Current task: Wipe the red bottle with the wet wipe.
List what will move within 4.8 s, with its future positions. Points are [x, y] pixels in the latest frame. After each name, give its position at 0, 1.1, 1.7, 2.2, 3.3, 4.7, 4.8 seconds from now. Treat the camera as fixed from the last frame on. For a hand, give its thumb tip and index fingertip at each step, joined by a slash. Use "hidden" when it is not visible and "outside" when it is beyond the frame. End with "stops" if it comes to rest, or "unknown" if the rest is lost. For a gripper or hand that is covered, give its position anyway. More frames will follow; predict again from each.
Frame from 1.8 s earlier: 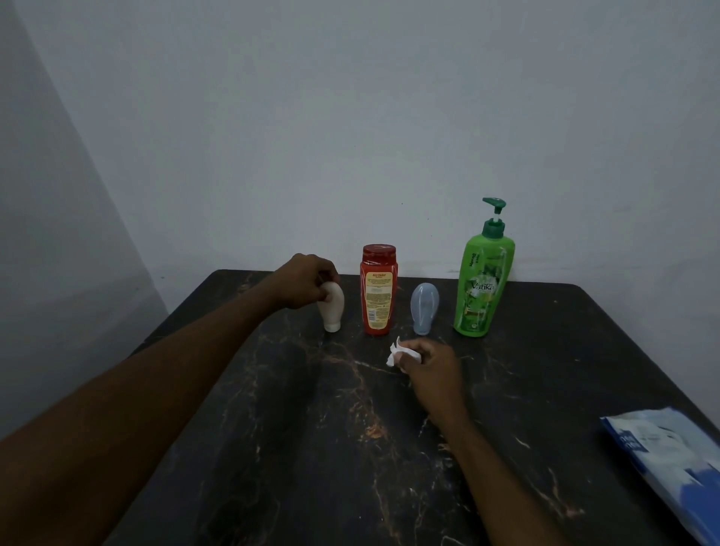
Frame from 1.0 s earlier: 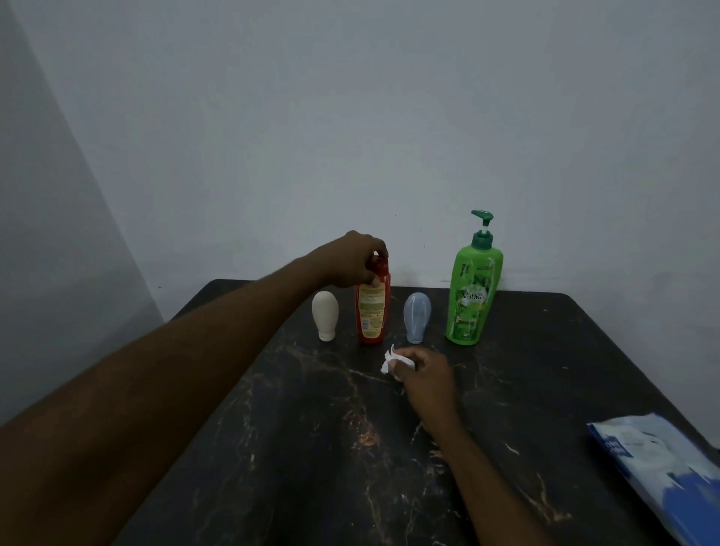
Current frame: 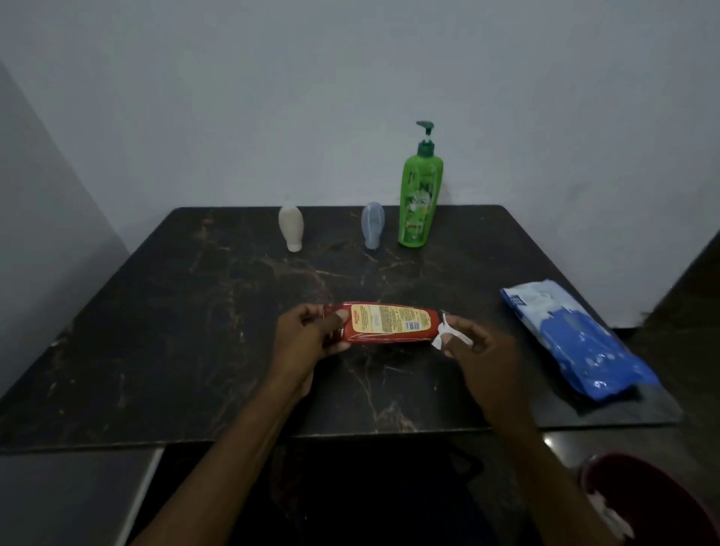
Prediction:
red bottle: [382, 323] [392, 343] [391, 344] [394, 343] [393, 345] [402, 337] [404, 337]
white wet wipe: [449, 333] [447, 348] [455, 341] [392, 359] [436, 350] [361, 351] [358, 356]
left hand: [342, 313]/[337, 311] [363, 369]/[353, 322] [363, 369]/[354, 322] [363, 371]/[355, 325] [364, 372]/[355, 324] [364, 376]/[357, 330] [363, 375]/[358, 330]
right hand: [448, 334]/[449, 316] [446, 347]/[448, 335] [456, 343]/[459, 335] [391, 361]/[386, 342] [430, 347]/[429, 329] [363, 357]/[354, 341] [363, 367]/[352, 350]

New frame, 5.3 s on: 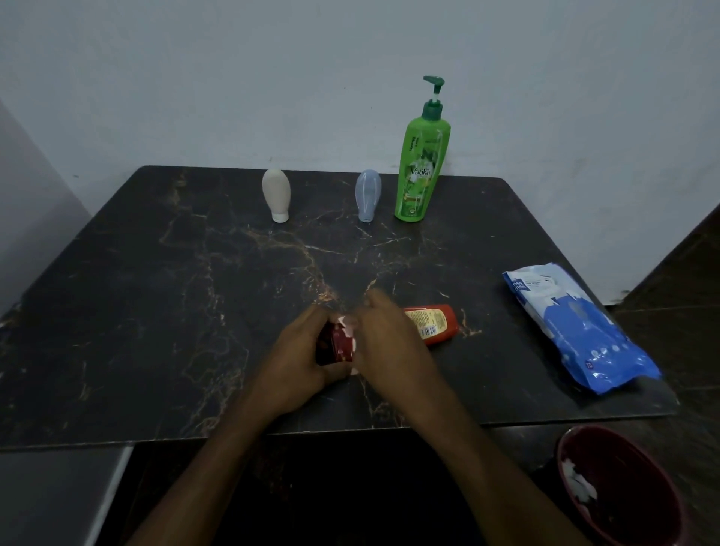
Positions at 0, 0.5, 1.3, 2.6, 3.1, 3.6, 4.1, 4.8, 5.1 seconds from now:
red bottle: [420, 324] [371, 335] [393, 334] [396, 337] [398, 335] [380, 337] [370, 340] [392, 336] [403, 327]
white wet wipe: [347, 329] [378, 326] [453, 326] [440, 310] [455, 318] [391, 322] [380, 323] [445, 337] [359, 350]
left hand: [357, 367]/[345, 328] [359, 367]/[349, 321] [361, 364]/[350, 315] [359, 369]/[355, 325] [359, 368]/[357, 326] [358, 370]/[357, 327] [359, 369]/[356, 327] [340, 358]/[355, 334] [339, 366]/[358, 339]
right hand: [353, 345]/[345, 321] [379, 345]/[372, 311] [455, 333]/[455, 321] [438, 310]/[436, 298] [458, 316]/[456, 300] [395, 336]/[385, 302] [377, 342]/[375, 304] [448, 336]/[444, 323] [361, 364]/[355, 343]

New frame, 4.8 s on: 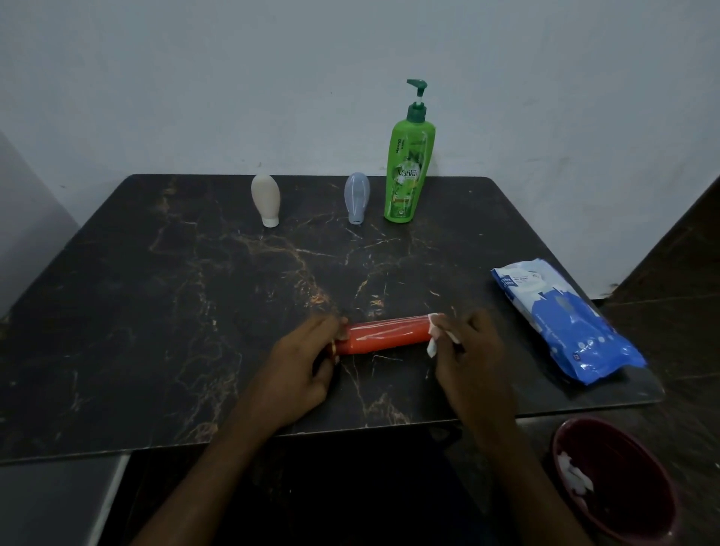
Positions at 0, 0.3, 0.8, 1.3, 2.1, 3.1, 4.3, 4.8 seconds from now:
red bottle: [384, 334] [394, 326] [384, 334] [387, 331] [389, 329] [365, 337] [391, 323] [370, 339]
white wet wipe: [435, 334] [351, 350] [408, 337] [424, 329] [442, 315] [375, 325] [356, 350] [383, 323]
left hand: [332, 359]/[347, 334] [332, 367]/[350, 339] [335, 367]/[345, 346] [356, 363]/[347, 342] [360, 361]/[346, 313] [356, 369]/[345, 320] stops
right hand: [438, 332]/[434, 320] [353, 363]/[347, 343] [408, 333]/[403, 329] [426, 327]/[421, 315] [448, 309]/[447, 307] [384, 336]/[377, 319] [365, 366]/[352, 342] [386, 338]/[374, 304]

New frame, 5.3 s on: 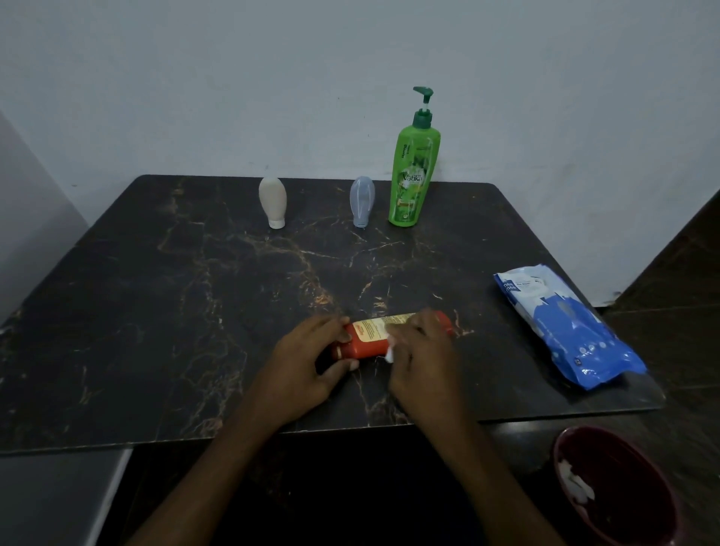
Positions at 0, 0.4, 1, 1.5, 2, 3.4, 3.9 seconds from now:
white wet wipe: [390, 349] [417, 341] [396, 333] [426, 318] [415, 317] [398, 315] [410, 343]
left hand: [355, 362]/[348, 336] [356, 368]/[351, 330] [356, 368]/[348, 317] [358, 366]/[350, 315] [357, 363]/[351, 315] [385, 358]/[366, 308] [385, 358]/[363, 310]
right hand: [394, 344]/[388, 336] [419, 345]/[414, 323] [398, 337]/[394, 316] [420, 331]/[427, 300] [410, 323]/[404, 303] [396, 330]/[398, 301] [413, 358]/[403, 327]

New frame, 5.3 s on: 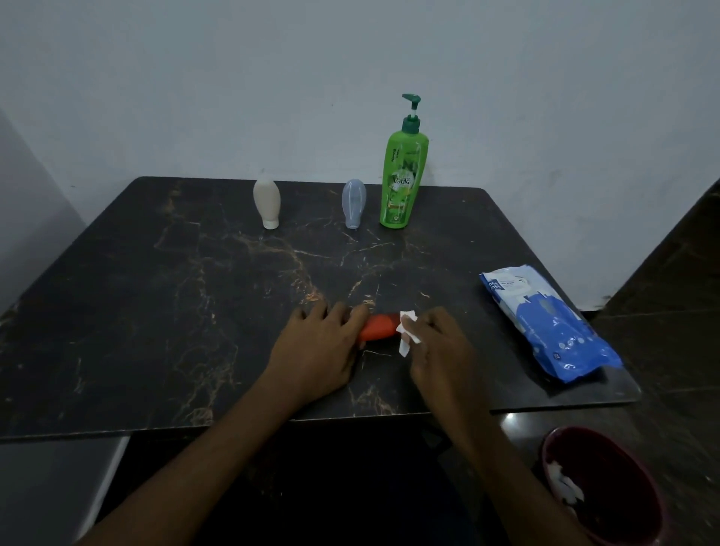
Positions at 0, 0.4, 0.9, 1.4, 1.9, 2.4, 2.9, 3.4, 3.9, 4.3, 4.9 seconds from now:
red bottle: [374, 328] [369, 338] [366, 339] [361, 330] [346, 315] [345, 315] [343, 314] [339, 314] [340, 315] [332, 312] [289, 286]
white wet wipe: [406, 331] [399, 338] [397, 336] [402, 292] [399, 274] [390, 279] [386, 286] [377, 284] [370, 284] [359, 316] [385, 314]
left hand: [365, 342]/[360, 308] [383, 353]/[348, 325] [385, 358]/[347, 327] [384, 356]/[350, 312] [359, 337]/[336, 297] [360, 335]/[336, 298] [360, 335]/[335, 296] [356, 332]/[332, 297] [357, 335]/[335, 296] [355, 328]/[334, 301] [282, 261]/[300, 263]
right hand: [414, 344]/[405, 321] [405, 348]/[396, 328] [399, 350]/[395, 324] [409, 294]/[393, 293] [401, 277]/[394, 253] [392, 275]/[379, 256] [391, 277]/[381, 255] [385, 277]/[377, 256] [377, 276]/[357, 263] [369, 318]/[349, 294] [386, 309]/[381, 294]

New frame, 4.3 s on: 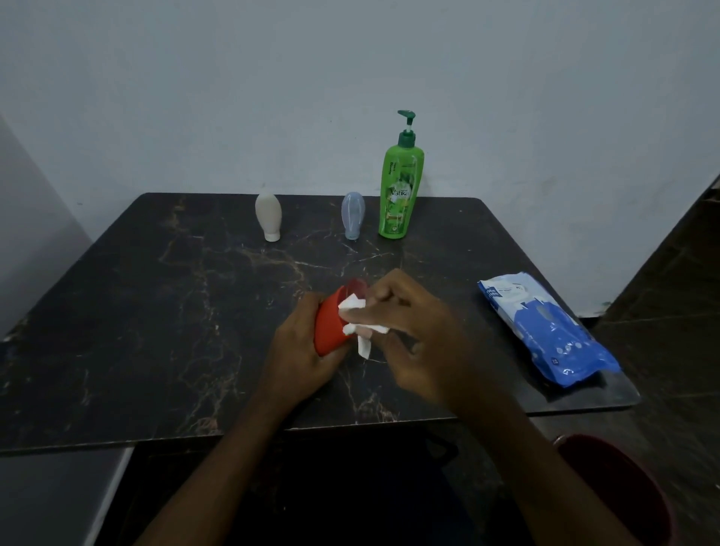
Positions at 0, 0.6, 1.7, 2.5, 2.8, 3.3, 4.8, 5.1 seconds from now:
red bottle: [333, 321] [291, 296] [313, 304] [313, 307] [313, 307] [314, 308] [306, 292] [313, 281]
white wet wipe: [359, 323] [385, 321] [351, 326] [353, 331] [352, 332] [349, 345] stops
left hand: [355, 336]/[335, 310] [284, 272]/[301, 273] [327, 281]/[323, 285] [327, 283]/[325, 285] [323, 282]/[326, 287] [326, 283]/[330, 293] [345, 299]/[292, 279] [347, 277]/[300, 264]
right hand: [369, 325]/[349, 302] [385, 317]/[380, 302] [375, 344]/[348, 313] [365, 335]/[349, 305] [363, 333]/[352, 305] [365, 344]/[354, 318] [356, 347]/[340, 336] [343, 337]/[331, 334]

